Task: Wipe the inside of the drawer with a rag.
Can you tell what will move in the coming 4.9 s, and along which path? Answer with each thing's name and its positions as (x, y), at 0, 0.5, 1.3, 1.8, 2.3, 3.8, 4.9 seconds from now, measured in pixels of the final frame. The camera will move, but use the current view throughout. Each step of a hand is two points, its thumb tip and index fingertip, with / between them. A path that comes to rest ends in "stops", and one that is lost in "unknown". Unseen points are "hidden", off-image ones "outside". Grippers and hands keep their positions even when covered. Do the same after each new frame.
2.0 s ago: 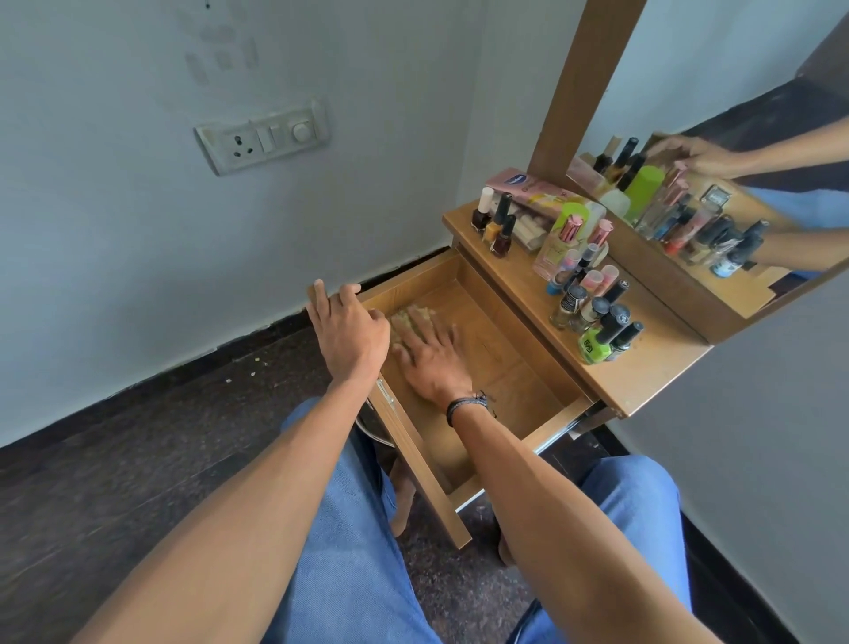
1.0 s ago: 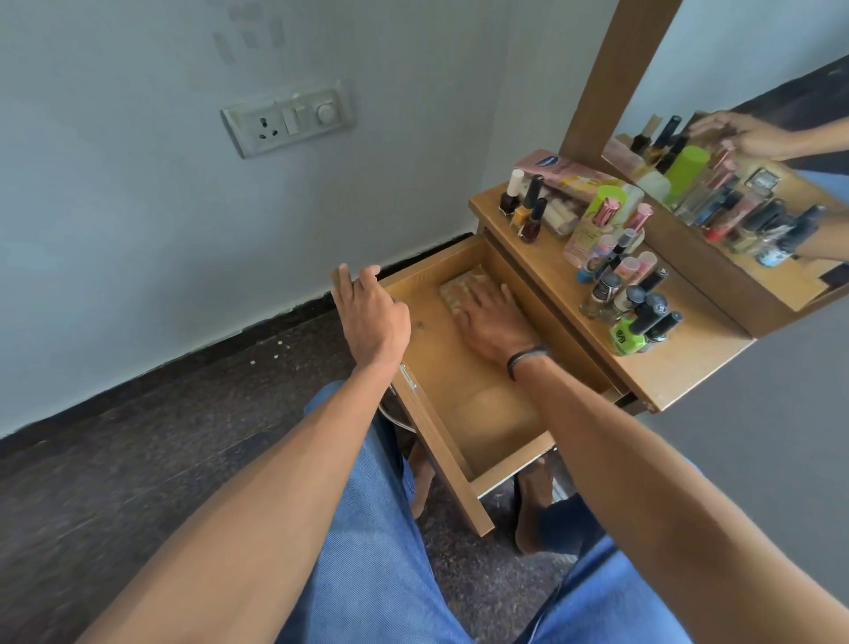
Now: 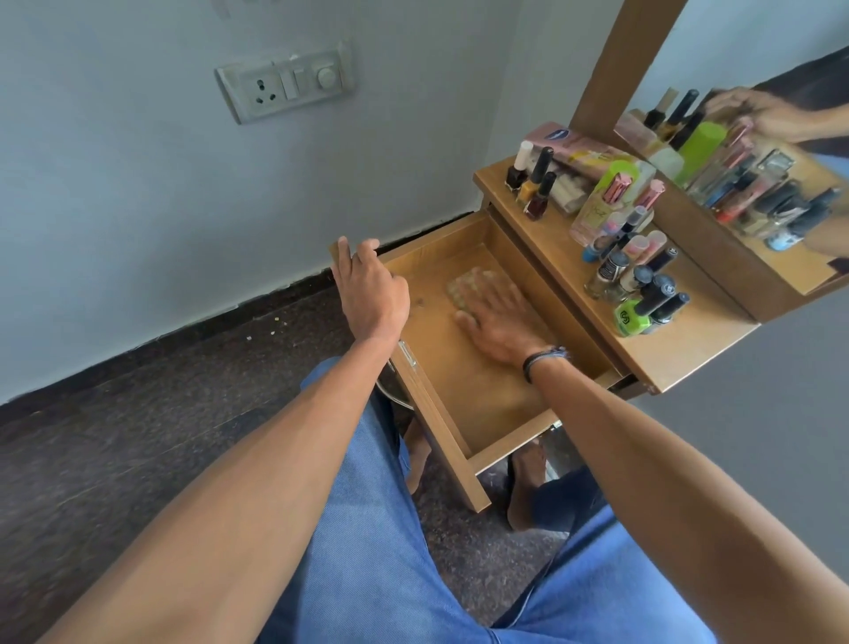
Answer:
green checked rag: (471, 289) (425, 317) (431, 345) (437, 338) (456, 337) (456, 377) (510, 344)
right hand: (459, 311)/(458, 277) (419, 345)/(405, 314) (443, 373)/(417, 338) (448, 363)/(425, 325) (457, 356)/(442, 324) (472, 399)/(453, 376) (529, 362)/(526, 356)

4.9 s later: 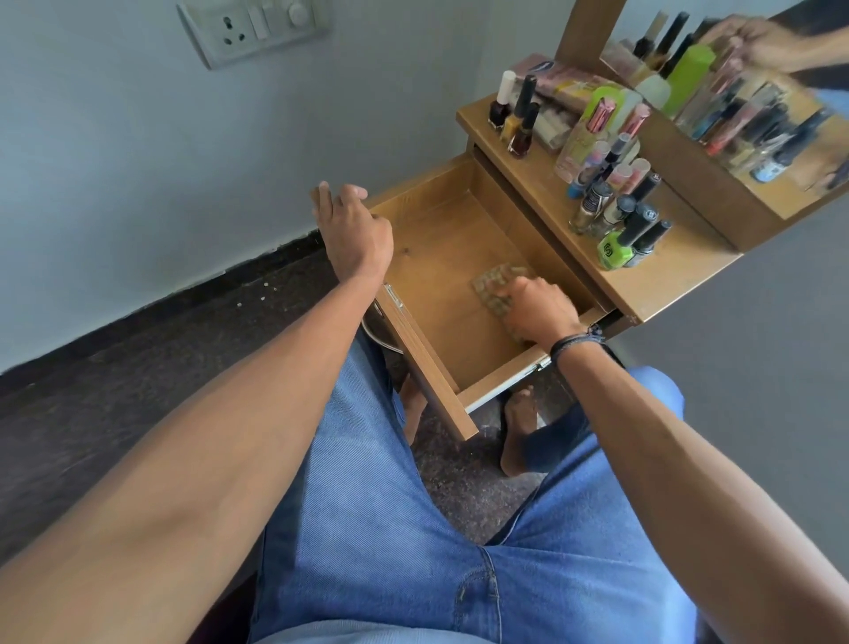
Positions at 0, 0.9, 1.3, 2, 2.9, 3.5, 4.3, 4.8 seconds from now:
green checked rag: (497, 288) (514, 284) (507, 266) (466, 214) (465, 211) (415, 290) (385, 250) (411, 234)
left hand: (354, 223)/(363, 197) (356, 223)/(363, 197) (357, 220)/(363, 196) (359, 222)/(364, 196) (362, 222)/(368, 195) (346, 234)/(357, 194) (342, 223)/(319, 195) (342, 225)/(321, 196)
right hand: (515, 305)/(514, 299) (533, 298)/(527, 298) (516, 293)/(500, 275) (447, 237)/(452, 201) (452, 226)/(453, 204) (430, 304)/(399, 284) (390, 262)/(373, 239) (414, 256)/(407, 233)

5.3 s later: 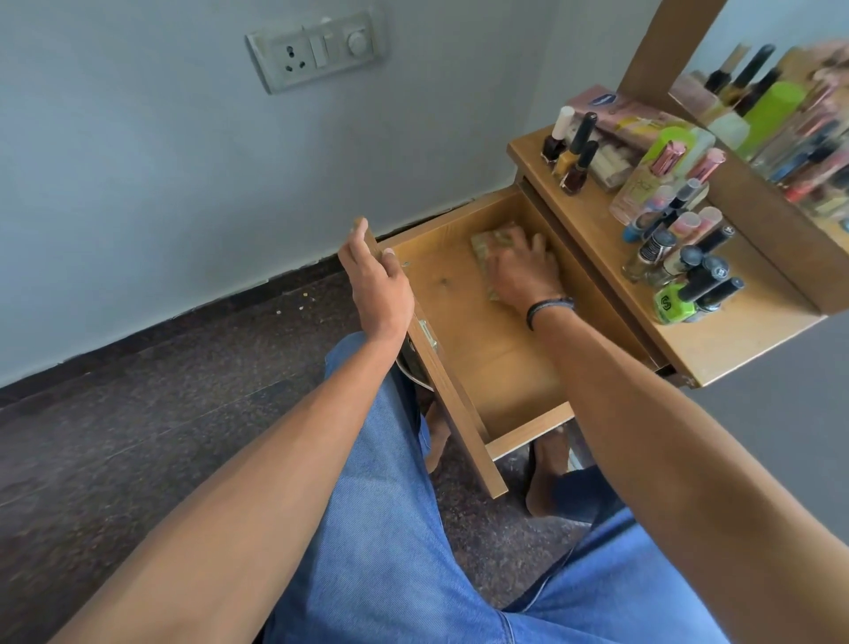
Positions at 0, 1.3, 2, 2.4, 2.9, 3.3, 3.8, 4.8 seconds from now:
green checked rag: (494, 251) (430, 297) (484, 401) (435, 312) (424, 283) (420, 284) (419, 282) (476, 387)
right hand: (491, 257)/(490, 245) (445, 314)/(422, 290) (486, 375)/(472, 367) (439, 301)/(434, 297) (421, 292)/(406, 272) (417, 280)/(404, 269) (422, 287)/(408, 276) (488, 391)/(453, 360)

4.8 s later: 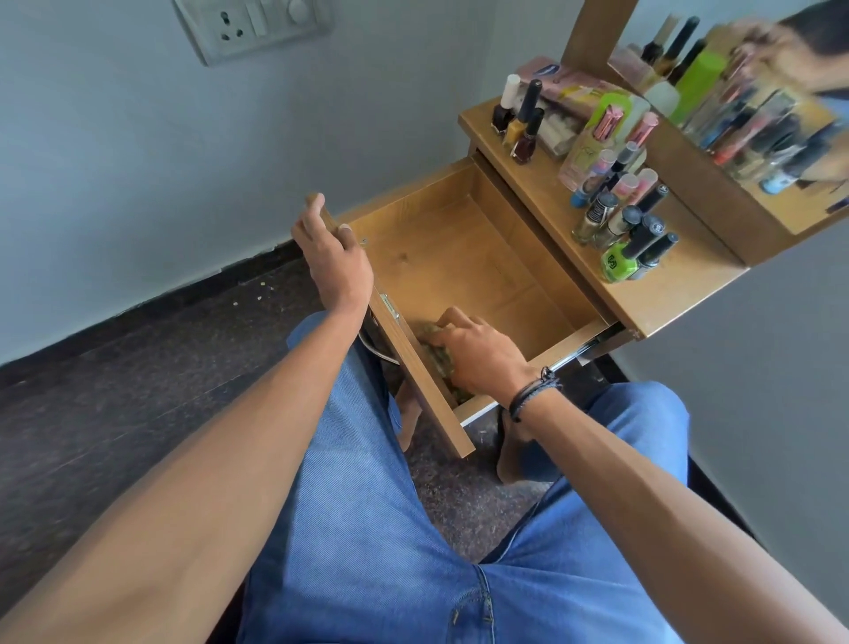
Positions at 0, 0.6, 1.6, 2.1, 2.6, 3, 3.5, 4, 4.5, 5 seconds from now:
green checked rag: (442, 357) (487, 336) (518, 300) (460, 332) (505, 282) (455, 240) (464, 313) (418, 303) (430, 245) (414, 280)
right hand: (453, 360)/(417, 333) (497, 354)/(479, 298) (541, 316)/(537, 284) (489, 356)/(476, 311) (524, 305)/(521, 293) (474, 264)/(465, 248) (487, 343)/(485, 326) (434, 325)/(432, 311) (437, 263)/(441, 228) (425, 287)/(419, 265)

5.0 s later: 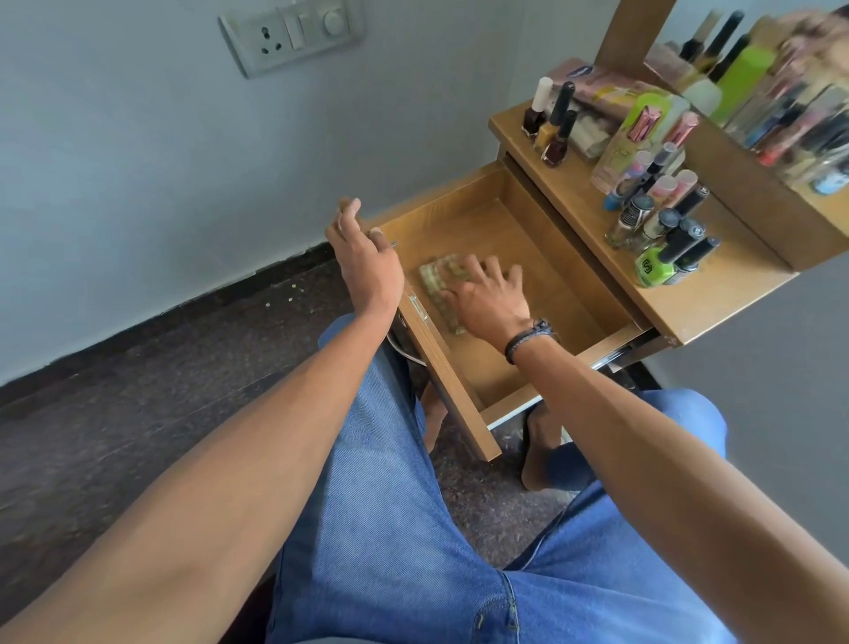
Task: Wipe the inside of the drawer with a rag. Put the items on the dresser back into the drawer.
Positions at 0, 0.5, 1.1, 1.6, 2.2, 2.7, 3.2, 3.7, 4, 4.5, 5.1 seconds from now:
green checked rag: (442, 283) (419, 268) (468, 349) (544, 302) (600, 292) (738, 325) (767, 282) (735, 278) (732, 248) (744, 238) (744, 238)
left hand: (371, 235)/(359, 204) (369, 236)/(360, 203) (369, 232)/(359, 199) (371, 231)/(359, 198) (556, 263)/(564, 263) (697, 338)/(697, 313) (738, 320)/(717, 301) (717, 350)/(711, 311) (670, 338)/(676, 313) (645, 307)/(652, 264) (668, 288)/(654, 248)
right hand: (452, 290)/(446, 268) (423, 288)/(408, 256) (484, 367)/(460, 334) (548, 309)/(538, 300) (587, 301)/(639, 229) (747, 296)/(785, 277) (793, 282)/(848, 239) (752, 299)/(762, 283) (771, 268)/(771, 248) (725, 276)/(735, 246) (670, 286)/(691, 253)

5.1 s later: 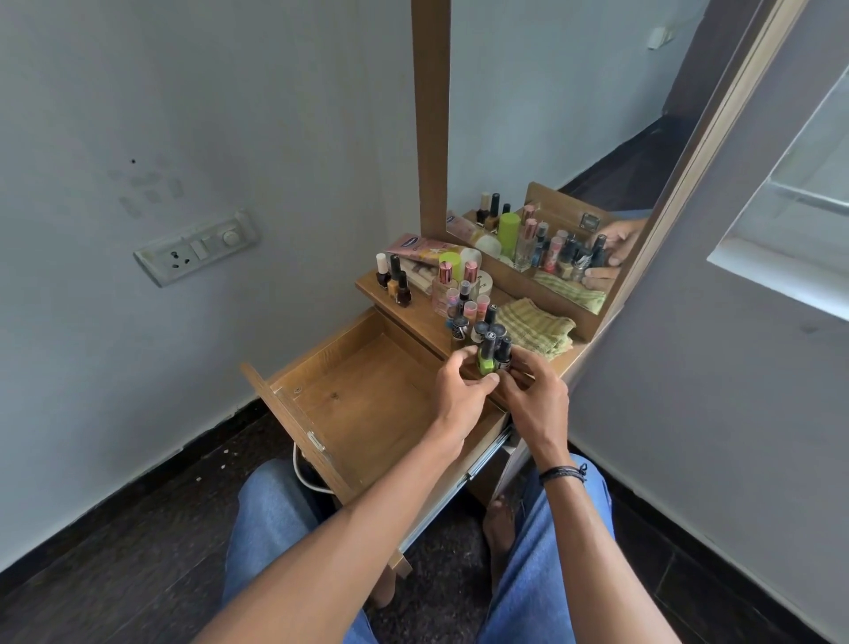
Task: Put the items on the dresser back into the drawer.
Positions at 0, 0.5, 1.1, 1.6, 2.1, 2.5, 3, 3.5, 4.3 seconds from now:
lime green nail polish bottle: (487, 359) (482, 363) (385, 376) (344, 392) (351, 402) (337, 406) (299, 394) stops
left hand: (497, 377)/(481, 350) (489, 371)/(476, 356) (387, 386)/(386, 380) (350, 400)/(348, 397) (333, 390)/(332, 386) (285, 400)/(269, 367) stops
right hand: (502, 374)/(506, 348) (502, 378)/(506, 352) (505, 387)/(510, 360) (362, 403)/(355, 379) (349, 422)/(351, 395) (340, 423)/(339, 400) (314, 409)/(304, 392) (318, 415)/(310, 405) (380, 338)/(390, 315)

